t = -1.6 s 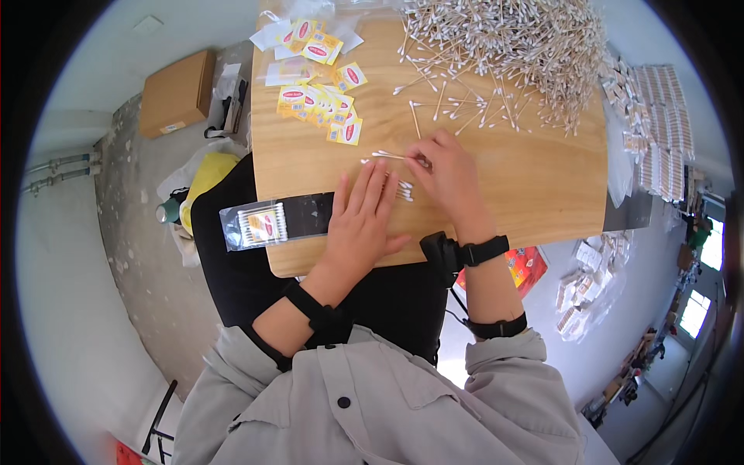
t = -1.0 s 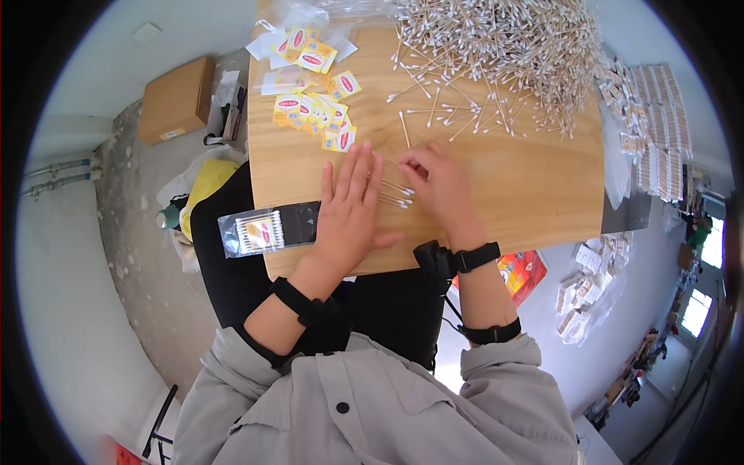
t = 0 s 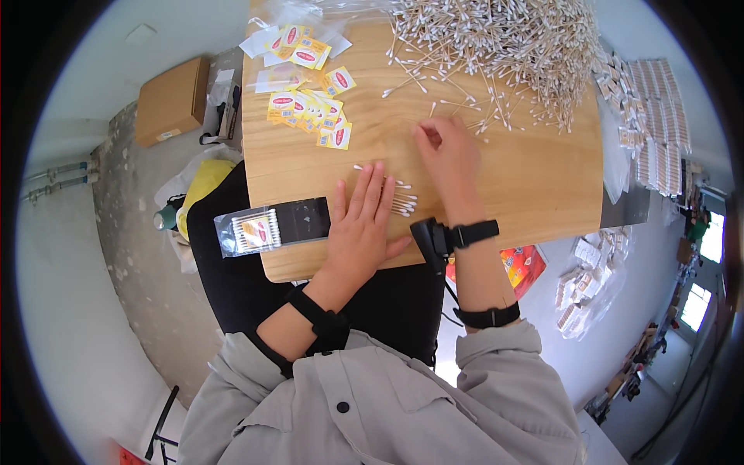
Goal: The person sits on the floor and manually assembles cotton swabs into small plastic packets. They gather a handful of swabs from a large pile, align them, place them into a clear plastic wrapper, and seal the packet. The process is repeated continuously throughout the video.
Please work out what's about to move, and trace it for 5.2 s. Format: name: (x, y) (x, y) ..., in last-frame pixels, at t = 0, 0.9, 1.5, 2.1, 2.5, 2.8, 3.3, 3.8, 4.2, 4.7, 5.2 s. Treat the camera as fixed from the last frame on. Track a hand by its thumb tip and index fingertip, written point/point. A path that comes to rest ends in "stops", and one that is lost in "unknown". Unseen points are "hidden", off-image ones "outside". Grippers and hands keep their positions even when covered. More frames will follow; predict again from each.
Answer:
bunch of cotton swabs: (398, 200) (400, 198) (400, 205) (399, 205) (399, 202) (396, 197) (393, 191) (393, 191) (391, 187) (395, 185) (363, 207)
left hand: (406, 238)/(390, 176) (399, 232)/(396, 158) (405, 224)/(398, 149) (397, 226)/(384, 154) (397, 232)/(394, 161) (389, 232)/(370, 154) (382, 233)/(347, 166) (390, 224)/(338, 155) (396, 229)/(354, 156) (406, 234)/(385, 161) (378, 240)/(352, 179)
right hand: (417, 129)/(425, 127) (465, 136)/(466, 127) (437, 144)/(433, 138) (484, 130)/(497, 128) (428, 142)/(427, 134) (421, 154)/(416, 145) (445, 156)/(435, 143) (471, 161)/(447, 133) (454, 159)/(441, 135) (418, 178)/(427, 148) (387, 186)/(386, 160)

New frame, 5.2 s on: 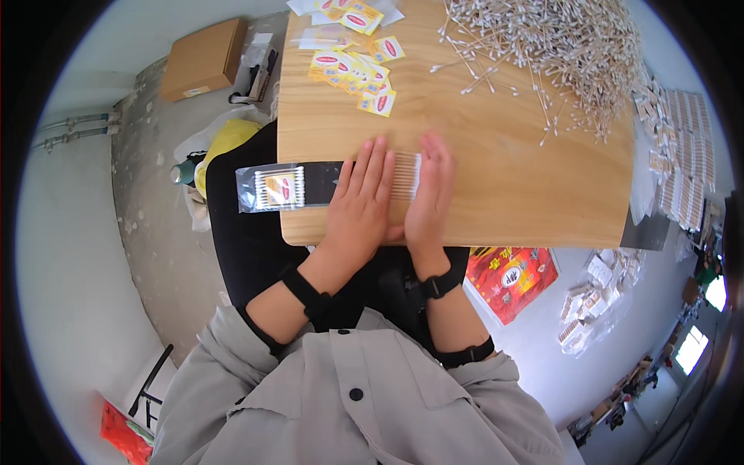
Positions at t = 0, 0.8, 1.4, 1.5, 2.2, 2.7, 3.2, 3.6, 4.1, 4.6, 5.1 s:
clear plastic swab packet with yellow label: (271, 188) (271, 188) (271, 188) (271, 188) (271, 188) (271, 188) (282, 184) (290, 185) (289, 185) (259, 188) (284, 185)
bunch of cotton swabs: (399, 176) (374, 183) (376, 187) (376, 188) (338, 187) (337, 187) (325, 184) (326, 183) (323, 182) (311, 184) (319, 182)
right hand: (423, 161)/(424, 135) (403, 159)/(404, 148) (440, 151)/(442, 141) (438, 153)/(436, 137) (386, 150)/(392, 116) (380, 149)/(378, 115) (376, 143)/(370, 115) (381, 148)/(372, 115) (380, 153)/(367, 116) stops

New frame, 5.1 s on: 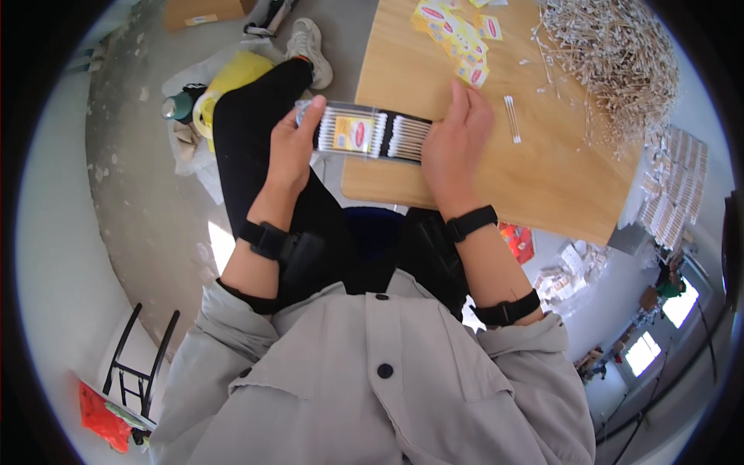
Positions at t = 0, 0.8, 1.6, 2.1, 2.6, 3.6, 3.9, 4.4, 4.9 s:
bunch of cotton swabs: (409, 138) (388, 137) (385, 137) hidden hidden hidden hidden hidden hidden
few cotton swabs: (513, 120) (513, 120) (513, 120) (513, 120) (512, 121) (478, 155) (481, 158) (474, 161) (473, 165)
left hand: (318, 99)/(329, 110) (325, 100)/(333, 112) (325, 103)/(335, 115) (325, 105)/(331, 117) (359, 135)/(349, 96) (468, 187)/(481, 133) (472, 190)/(485, 137) (461, 204)/(478, 138) (469, 201)/(487, 133)
right hand: (449, 119)/(454, 84) (422, 112)/(422, 75) (425, 118)/(423, 90) (392, 116)/(402, 88) (504, 135)/(523, 124) (523, 124)/(526, 124) (496, 109)/(508, 106) (491, 137)/(508, 126) (498, 129)/(507, 121)

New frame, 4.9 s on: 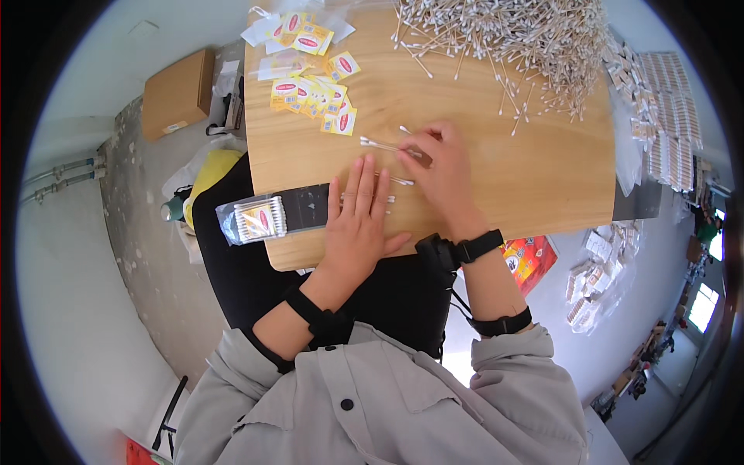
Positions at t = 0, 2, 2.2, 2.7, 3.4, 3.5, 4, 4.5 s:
bunch of cotton swabs: hidden (398, 187) (395, 188) (388, 191) (394, 193) (395, 193) (390, 196) (382, 194)
left hand: (404, 237)/(384, 168) (395, 224)/(392, 143) (400, 221)/(390, 139) (386, 218)/(378, 152) (402, 233)/(382, 161) (404, 231)/(382, 158) (383, 226)/(372, 161) (386, 219)/(361, 167)
right hand: (400, 157)/(406, 145) (463, 126)/(464, 118) (475, 132)/(476, 122) (449, 155)/(426, 133) (429, 164)/(430, 140) (414, 166)/(423, 140) (443, 163)/(439, 143) (446, 178)/(430, 148)

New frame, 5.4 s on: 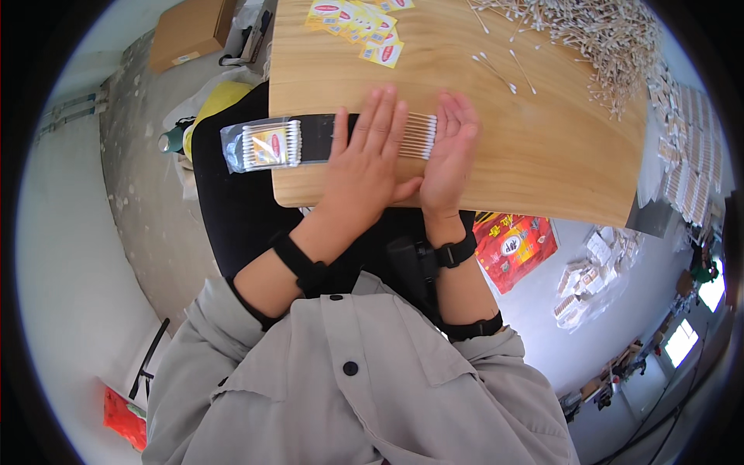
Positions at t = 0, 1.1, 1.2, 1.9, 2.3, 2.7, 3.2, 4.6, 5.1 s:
clear plastic swab packet with yellow label: (263, 145) (263, 145) (263, 145) (263, 145) (263, 145) (283, 141) (286, 144) (267, 146) (248, 147)
bunch of cotton swabs: (413, 136) (359, 136) (359, 137) (343, 135) (340, 137) (344, 137) (343, 139) (313, 139) (296, 139)
left hand: (415, 184)/(397, 103) (381, 189)/(350, 116) (382, 191)/(350, 117) (325, 158)/(295, 101) (341, 171)/(311, 112) (240, 125)/(256, 128) (253, 121)/(271, 130) (250, 119)/(269, 124) (253, 121)/(269, 131)
right hand: (473, 126)/(457, 95) (386, 106)/(386, 70) (385, 107)/(385, 70) (381, 107)/(374, 68) (372, 97)/(373, 71) (378, 101)/(371, 72) (380, 108)/(367, 75) (339, 120)/(347, 92) (313, 121)/(319, 93)

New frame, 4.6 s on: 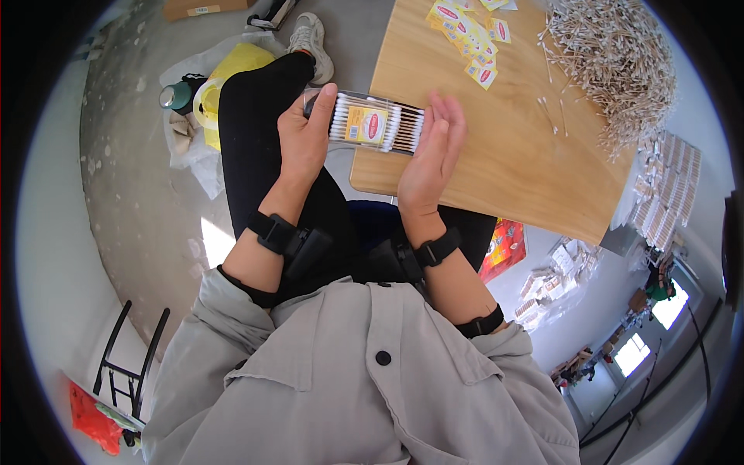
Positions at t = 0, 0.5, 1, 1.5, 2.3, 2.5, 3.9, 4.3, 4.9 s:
clear plastic swab packet with yellow label: (359, 122) (355, 117) (355, 117) (378, 119) stops
bunch of cotton swabs: hidden hidden hidden (540, 113) (507, 141) (508, 139) (513, 135) (508, 139) (499, 137)
left hand: (331, 87)/(340, 97) (331, 90)/(338, 104) (322, 93)/(331, 104) (378, 132)/(374, 88) (493, 166)/(509, 124) (492, 164)/(510, 124) (495, 165)/(514, 122) (491, 172)/(508, 125) (467, 203)/(501, 146)
right hand: (444, 122)/(445, 95) (423, 114)/(420, 87) (397, 108)/(404, 83) (540, 120)/(557, 114) (533, 88)/(550, 81) (525, 107)/(543, 99) (526, 119)/(523, 108) (523, 144)/(525, 135) (512, 163)/(521, 157)

